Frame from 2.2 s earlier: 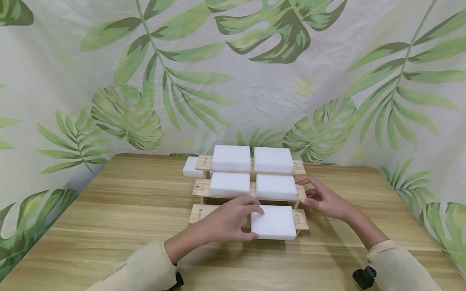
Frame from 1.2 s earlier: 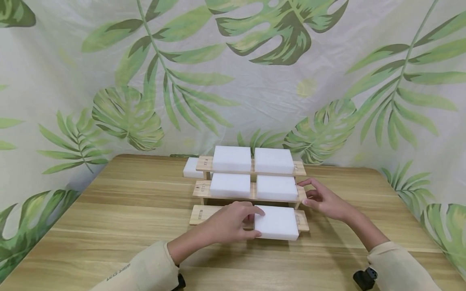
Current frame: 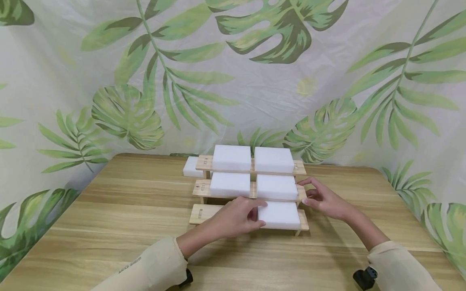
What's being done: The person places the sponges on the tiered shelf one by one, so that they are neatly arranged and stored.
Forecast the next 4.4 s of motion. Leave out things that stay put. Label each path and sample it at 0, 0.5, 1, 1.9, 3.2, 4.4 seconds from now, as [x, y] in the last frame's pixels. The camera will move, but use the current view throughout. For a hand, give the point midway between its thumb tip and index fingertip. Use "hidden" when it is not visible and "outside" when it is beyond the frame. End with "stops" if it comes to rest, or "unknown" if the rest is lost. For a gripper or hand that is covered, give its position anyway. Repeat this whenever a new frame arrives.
left hand: [257, 214] [257, 214] [257, 213] [252, 213] [184, 164] [178, 173]

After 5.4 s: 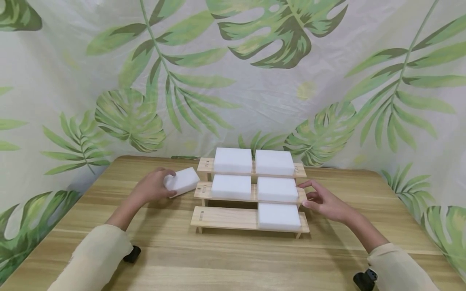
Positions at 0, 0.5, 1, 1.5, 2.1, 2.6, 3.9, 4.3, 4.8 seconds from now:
white rectangular sponge: [181, 182] [174, 181] [167, 180] [168, 181] [173, 183] [181, 189] [222, 214] [228, 219] [227, 222]
left hand: [169, 184] [161, 183] [153, 184] [153, 185] [156, 187] [165, 192] [204, 216] [211, 220] [211, 222]

